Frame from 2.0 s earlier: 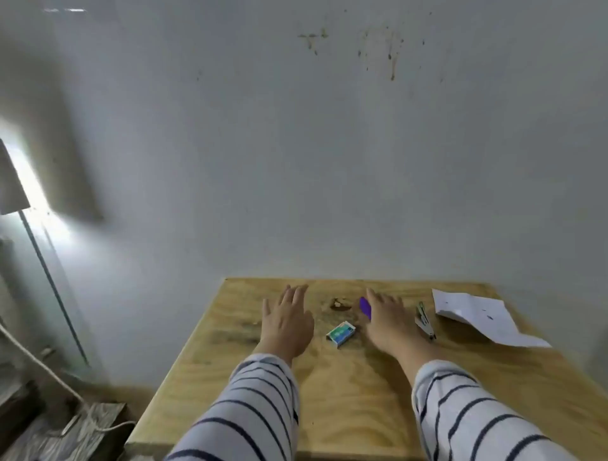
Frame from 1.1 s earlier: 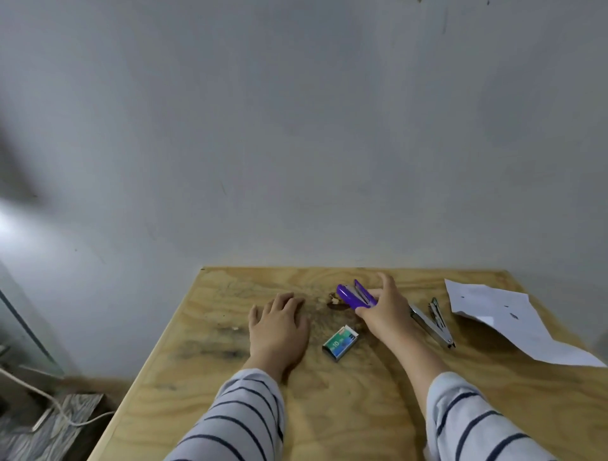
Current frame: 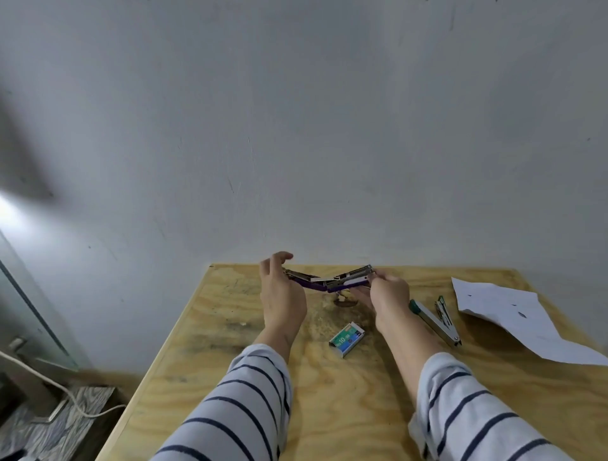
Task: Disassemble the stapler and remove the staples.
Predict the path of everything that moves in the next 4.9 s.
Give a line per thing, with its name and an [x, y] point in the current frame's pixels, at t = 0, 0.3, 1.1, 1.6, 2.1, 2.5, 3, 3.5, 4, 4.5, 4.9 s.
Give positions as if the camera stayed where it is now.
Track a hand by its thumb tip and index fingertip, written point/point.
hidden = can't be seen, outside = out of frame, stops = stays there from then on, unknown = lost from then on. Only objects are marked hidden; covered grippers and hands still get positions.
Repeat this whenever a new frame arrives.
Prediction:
purple stapler: [329, 282] [316, 283] [315, 285] [317, 278] [307, 300] [297, 300] [296, 301] [284, 305] stops
small piece of staples: hidden hidden hidden [334, 275] [370, 309] stops
left hand: [283, 285]/[293, 254] [294, 288]/[311, 275] [317, 280]/[317, 279] [317, 276]/[317, 271] [309, 300]/[299, 292] [293, 301]/[292, 274] [314, 305]/[306, 286] [334, 338]/[333, 318] [344, 345]/[339, 316] [340, 339]/[341, 320] [340, 337]/[341, 318]
right hand: [370, 276]/[367, 270] [365, 276]/[358, 265] [337, 274]/[340, 275] [336, 269]/[336, 275] [373, 301]/[375, 318] [376, 298]/[371, 305] [371, 322]/[344, 312] [357, 341]/[350, 319] [366, 333]/[354, 325] [355, 330]/[350, 323] [355, 330]/[350, 328]

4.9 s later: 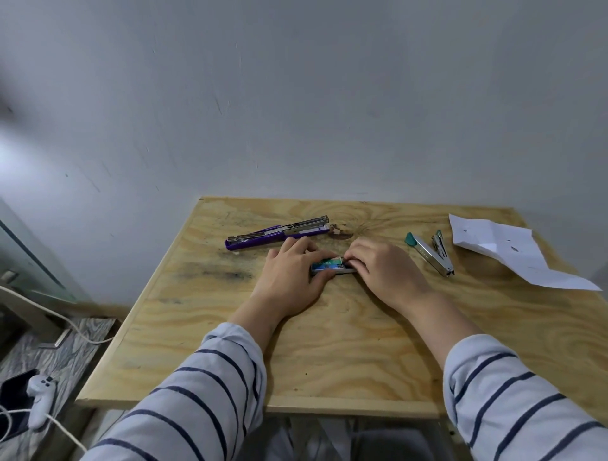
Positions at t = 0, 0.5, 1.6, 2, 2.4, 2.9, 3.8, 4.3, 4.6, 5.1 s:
purple stapler: [277, 234] [277, 234] [277, 234] [286, 232] [289, 237] [292, 255] stops
silver strip of staples: hidden hidden [359, 259] [346, 241] [316, 225] [317, 246] [316, 247] [317, 248] hidden hidden
left hand: [334, 265]/[336, 249] [333, 265]/[335, 249] [339, 275]/[335, 254] [296, 227]/[293, 217] [297, 231]/[298, 227] [304, 249]/[304, 242] stops
right hand: [350, 260]/[345, 258] [350, 259]/[341, 253] [360, 251]/[365, 254] [345, 240]/[347, 238] [317, 222]/[317, 221] [320, 249]/[319, 243] [320, 247]/[314, 240] [335, 242]/[318, 239] [349, 240]/[330, 241] [339, 248]/[334, 237]

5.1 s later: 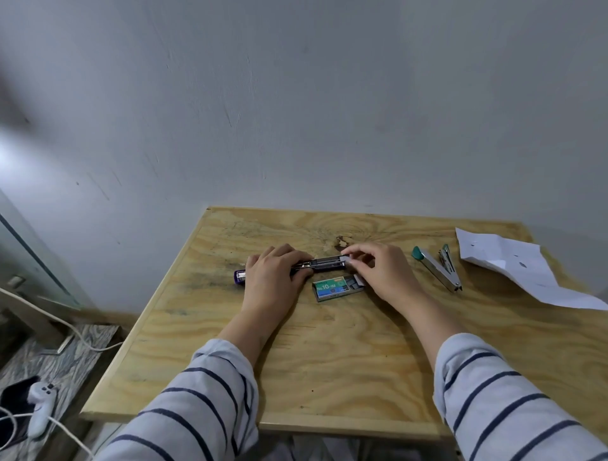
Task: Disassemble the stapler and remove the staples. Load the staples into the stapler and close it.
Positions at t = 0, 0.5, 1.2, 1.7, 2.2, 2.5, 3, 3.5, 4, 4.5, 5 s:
purple stapler: [299, 267] [300, 263] [336, 219] [431, 246] [481, 262] [507, 232] [479, 187] [444, 217] [399, 249] [375, 235] [370, 227]
white sheet of paper: [518, 267] [518, 267] [518, 267] [518, 267] [534, 263] [464, 239] [389, 206] [367, 220] [332, 183] [320, 168] [322, 158]
left hand: [309, 263]/[311, 254] [279, 269]/[268, 260] [328, 230]/[328, 220] [318, 256]/[318, 251] [322, 261]/[320, 250] [330, 252]/[315, 241] [402, 214]/[374, 194] [371, 200]/[360, 201] [331, 180]/[310, 172] [338, 194]/[299, 169] [339, 189]/[301, 159]
right hand: [346, 261]/[341, 249] [350, 250]/[344, 245] [324, 217]/[343, 195] [426, 211]/[425, 228] [492, 278]/[502, 247] [512, 245]/[522, 215] [439, 179]/[448, 154] [403, 201]/[414, 192] [377, 235]/[377, 233] [366, 222]/[354, 226] [361, 219]/[347, 223]

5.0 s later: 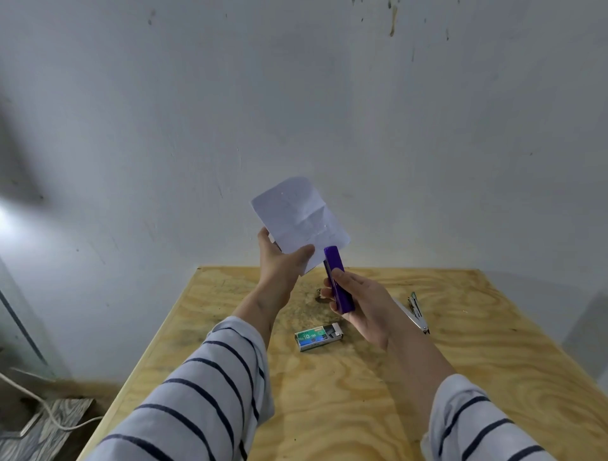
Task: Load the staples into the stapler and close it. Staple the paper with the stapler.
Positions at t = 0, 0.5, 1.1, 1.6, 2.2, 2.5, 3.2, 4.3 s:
purple stapler: [339, 279] [342, 280] [348, 274] [351, 274] [338, 277] [336, 276] [353, 253] [356, 295]
white sheet of paper: [300, 221] [300, 222] [301, 242] [305, 242] [310, 297] [310, 296] [294, 271] [285, 287]
left hand: [313, 248]/[281, 224] [308, 247]/[304, 235] [319, 258]/[303, 246] [272, 231]/[299, 242] [326, 281]/[320, 262] [325, 273]/[319, 261] [278, 247]/[277, 243] [285, 298]/[276, 282]
right hand: [331, 273]/[322, 277] [334, 271]/[328, 275] [341, 263]/[335, 268] [344, 264]/[337, 264] [332, 286]/[331, 266] [330, 284]/[327, 268] [347, 258]/[346, 250] [385, 296]/[388, 283]

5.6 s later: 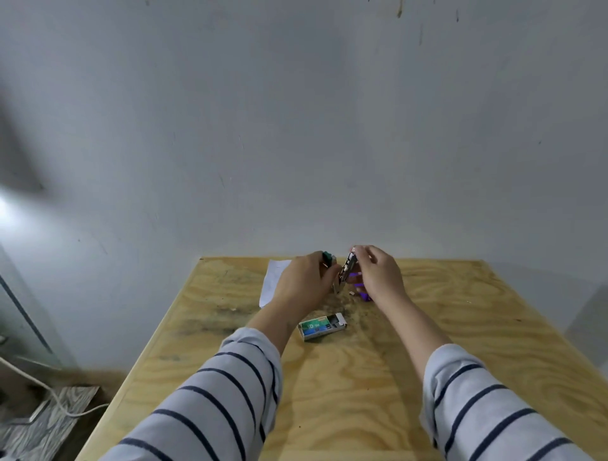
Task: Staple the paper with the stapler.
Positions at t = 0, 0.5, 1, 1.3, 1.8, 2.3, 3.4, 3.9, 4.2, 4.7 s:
green and silver stapler: [339, 267] [314, 272] [313, 262] [315, 263] [327, 269] [322, 274] [319, 272] [315, 279] [316, 283] [304, 284]
left hand: [336, 260]/[326, 264] [299, 269]/[308, 276] [338, 248]/[309, 282] [319, 253]/[306, 279] [319, 260]/[331, 267] [328, 270]/[321, 275] [324, 275]/[314, 273] [322, 277]/[314, 272] [323, 282]/[319, 280] [301, 282]/[295, 281]
right hand: [357, 244]/[348, 250] [362, 260]/[353, 258] [347, 250]/[334, 248] [350, 253]/[337, 251] [359, 251]/[344, 249] [353, 254]/[343, 262] [345, 264]/[336, 248] [335, 269]/[335, 269] [334, 270]/[333, 276] [337, 282]/[343, 285]

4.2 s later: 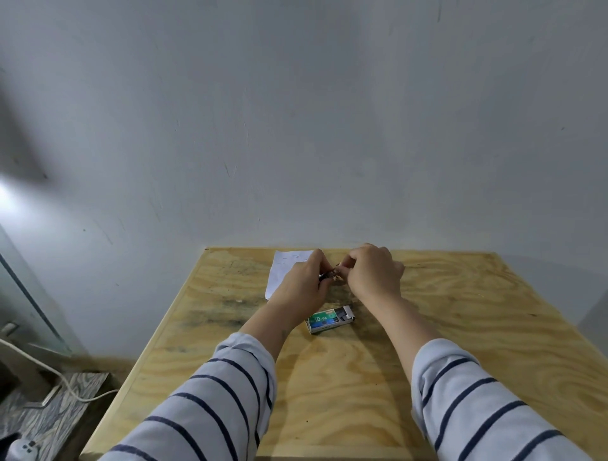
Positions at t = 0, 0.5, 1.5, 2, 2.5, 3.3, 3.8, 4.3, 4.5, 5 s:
green and silver stapler: [324, 276] [312, 276] [303, 296] [303, 295] [304, 295] [310, 294] stops
silver strip of staples: hidden hidden hidden [348, 306] [373, 308] [341, 282] [319, 290] [320, 293] [321, 292] hidden
left hand: [331, 275]/[327, 273] [308, 273]/[302, 273] [301, 289]/[296, 286] [303, 288]/[296, 286] [301, 289]/[296, 286] [310, 290]/[302, 288] stops
right hand: [342, 262]/[341, 268] [344, 274]/[350, 277] [349, 306]/[343, 300] [346, 303]/[343, 300] [382, 308]/[372, 302] [345, 285]/[345, 281] [322, 286]/[321, 283] [322, 289]/[320, 285] [321, 291]/[320, 284] [337, 291]/[320, 290]

